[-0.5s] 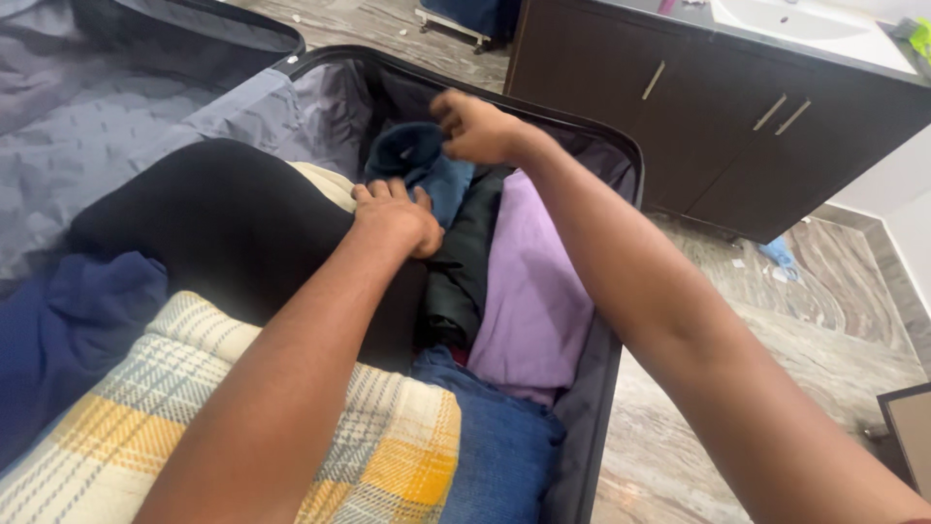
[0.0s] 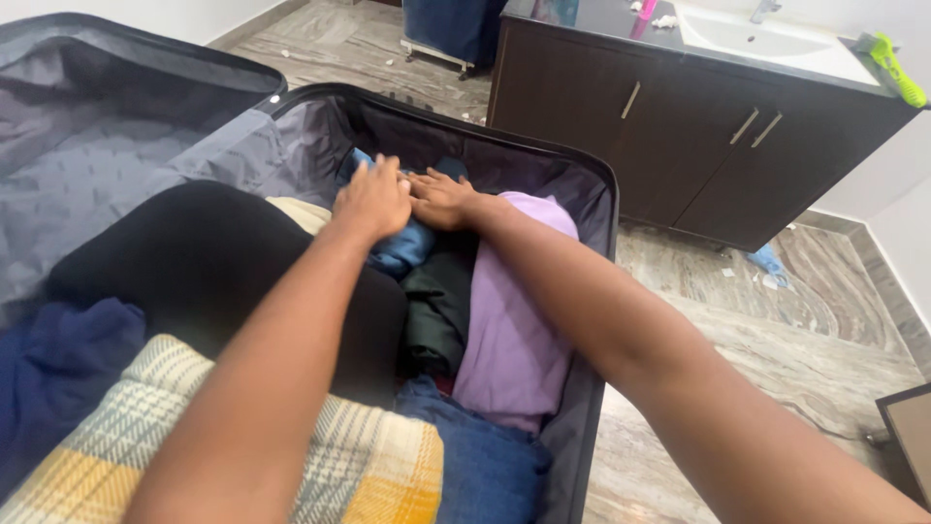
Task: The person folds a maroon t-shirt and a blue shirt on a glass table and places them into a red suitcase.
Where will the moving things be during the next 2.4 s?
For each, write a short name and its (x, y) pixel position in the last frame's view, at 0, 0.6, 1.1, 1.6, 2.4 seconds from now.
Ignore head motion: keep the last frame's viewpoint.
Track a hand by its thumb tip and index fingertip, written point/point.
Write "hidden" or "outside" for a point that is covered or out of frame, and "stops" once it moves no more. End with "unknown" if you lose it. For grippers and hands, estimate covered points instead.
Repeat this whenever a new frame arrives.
left hand: (409, 180)/(392, 166) (354, 183)/(327, 164) (232, 226)/(123, 216) (230, 231)/(156, 250) (242, 286)/(185, 239)
right hand: (409, 203)/(404, 176) (398, 216)/(408, 185) (234, 297)/(247, 221) (244, 352)/(249, 256) (273, 270)/(274, 235)

